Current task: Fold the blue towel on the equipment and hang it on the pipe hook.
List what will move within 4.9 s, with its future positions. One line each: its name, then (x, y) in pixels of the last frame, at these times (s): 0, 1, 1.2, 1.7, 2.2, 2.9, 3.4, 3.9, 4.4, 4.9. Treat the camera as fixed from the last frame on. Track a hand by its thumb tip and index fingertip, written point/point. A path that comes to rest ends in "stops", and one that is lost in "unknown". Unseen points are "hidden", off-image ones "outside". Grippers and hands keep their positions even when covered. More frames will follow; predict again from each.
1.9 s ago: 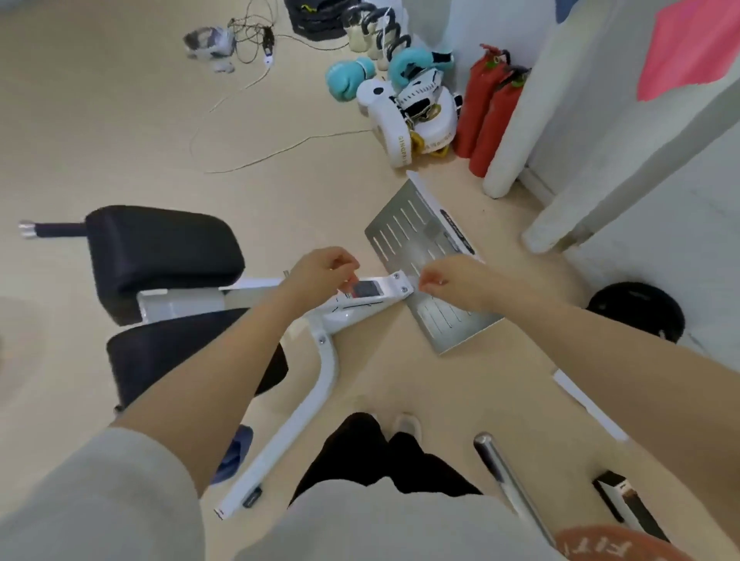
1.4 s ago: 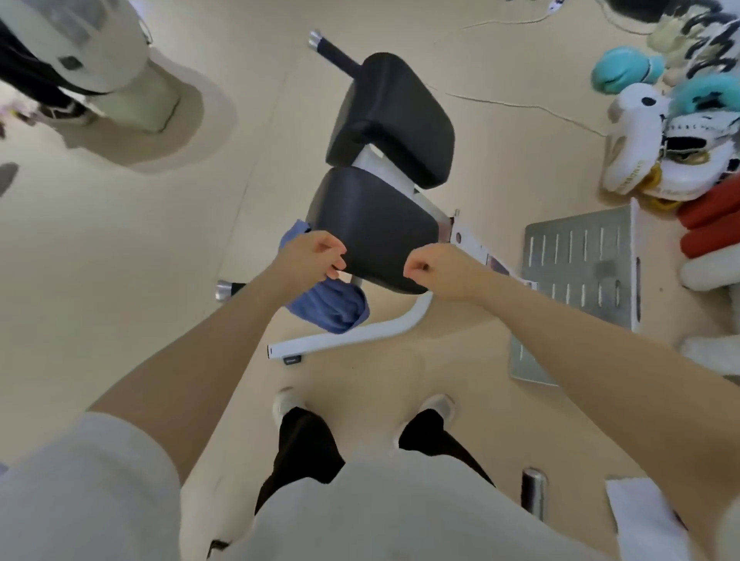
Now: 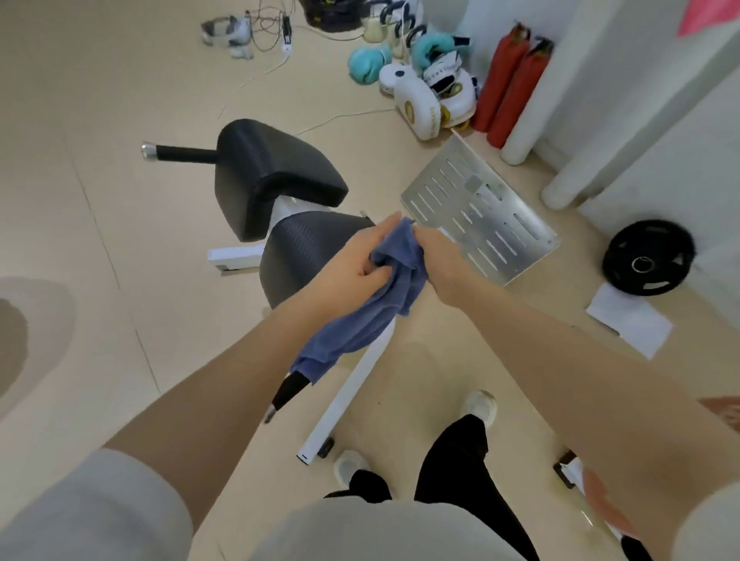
blue towel: (370, 307) (659, 164) (666, 167) (682, 143) (664, 155) (643, 130) (683, 109) outside outside outside
left hand: (392, 263)/(412, 223) outside outside outside outside outside outside outside outside outside
right hand: (410, 239)/(393, 245) outside outside outside outside outside outside outside outside outside

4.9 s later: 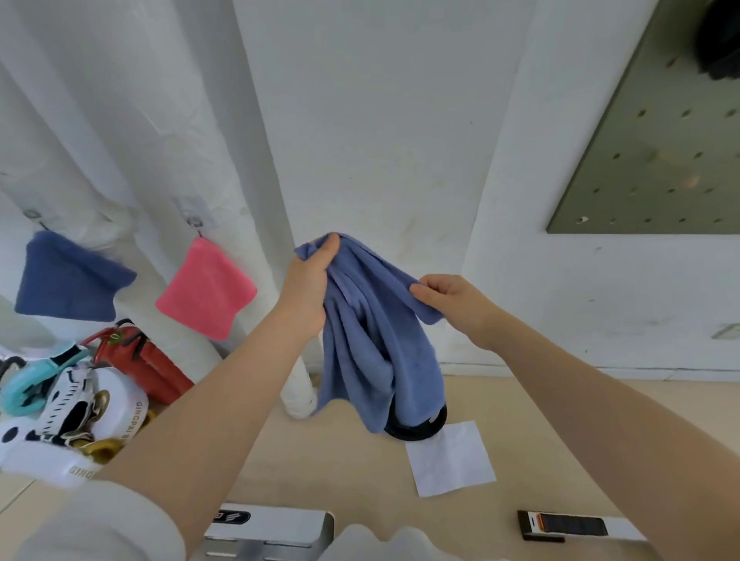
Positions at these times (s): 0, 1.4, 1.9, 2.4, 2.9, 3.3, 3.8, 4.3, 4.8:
blue towel: (376, 335) (429, 370) (407, 375) (401, 379) (385, 351) (389, 359) (414, 355) (406, 369) (411, 343)
left hand: (338, 233)/(342, 245) (409, 289)/(430, 294) (416, 291)/(435, 299) (396, 300)/(410, 309) (358, 244)/(375, 258) (388, 252)/(399, 272) (417, 260)/(407, 288) (447, 298)/(436, 310) (375, 254)/(384, 251)
right hand: (410, 286)/(423, 306) (407, 291)/(413, 293) (402, 289)/(417, 292) (411, 326)/(419, 332) (396, 336)/(419, 350) (389, 307)/(390, 295) (421, 286)/(432, 303) (444, 309)/(429, 333) (454, 331)/(496, 344)

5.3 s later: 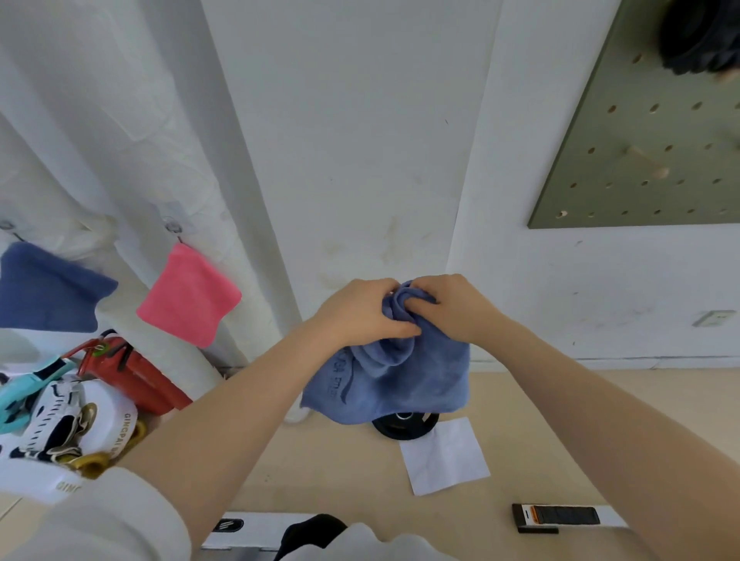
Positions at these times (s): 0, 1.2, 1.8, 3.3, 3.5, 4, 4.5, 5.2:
blue towel: (393, 364) (403, 344) (399, 317) (394, 310) (384, 317) (399, 310) (376, 325) (407, 335)
left hand: (415, 327)/(402, 310) (363, 312)/(351, 311) (353, 272)/(360, 273) (385, 241)/(402, 242) (375, 248)/(390, 249) (363, 247)/(376, 248) (359, 254)/(374, 258) (364, 271)/(379, 275)
right hand: (406, 296)/(412, 308) (427, 276)/(454, 284) (465, 274)/(451, 272) (425, 282)/(444, 288) (429, 298)/(449, 297) (450, 285)/(442, 265) (427, 309)/(416, 295) (477, 292)/(459, 283)

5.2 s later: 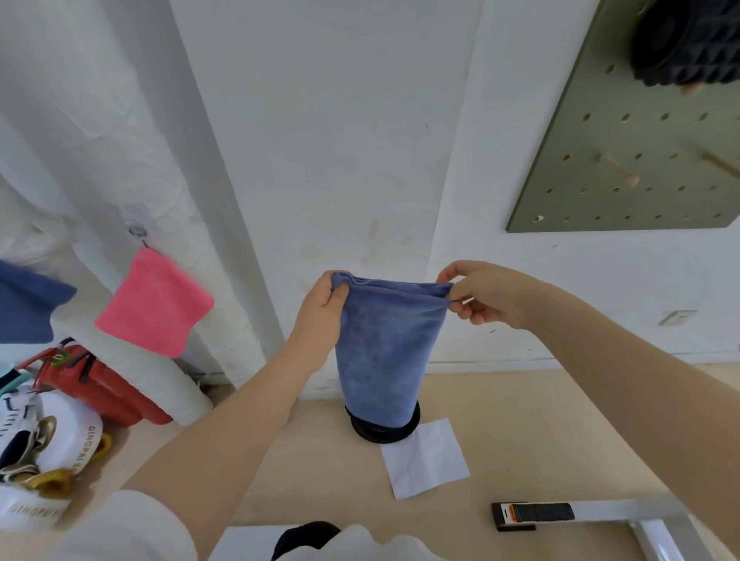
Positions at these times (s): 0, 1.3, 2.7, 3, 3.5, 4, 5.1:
blue towel: (387, 345) (412, 322) (402, 295) (356, 309) (285, 285) (201, 308) (116, 363)
left hand: (342, 278)/(358, 283) (351, 250)/(375, 252) (367, 281)/(381, 278) (317, 274)/(331, 261) (229, 255)/(235, 246) (138, 288)/(160, 253) (17, 307)/(58, 291)
right hand: (458, 300)/(440, 291) (447, 271)/(469, 274) (457, 205)/(413, 225) (387, 267)/(376, 279) (333, 243)/(324, 239) (224, 290)/(233, 245) (138, 295)/(137, 279)

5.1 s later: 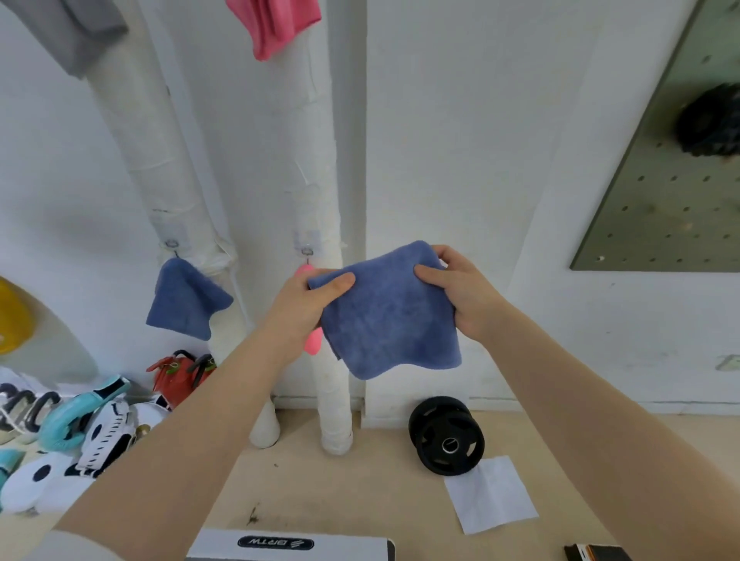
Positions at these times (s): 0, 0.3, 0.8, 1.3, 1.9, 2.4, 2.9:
blue towel: (391, 312) (385, 308) (385, 211) (325, 39) outside outside outside
left hand: (349, 272)/(348, 269) (347, 268)/(374, 278) (371, 138)/(380, 102) outside outside outside outside
right hand: (413, 269)/(415, 259) (408, 257)/(404, 245) (375, 128)/(358, 123) outside outside outside outside

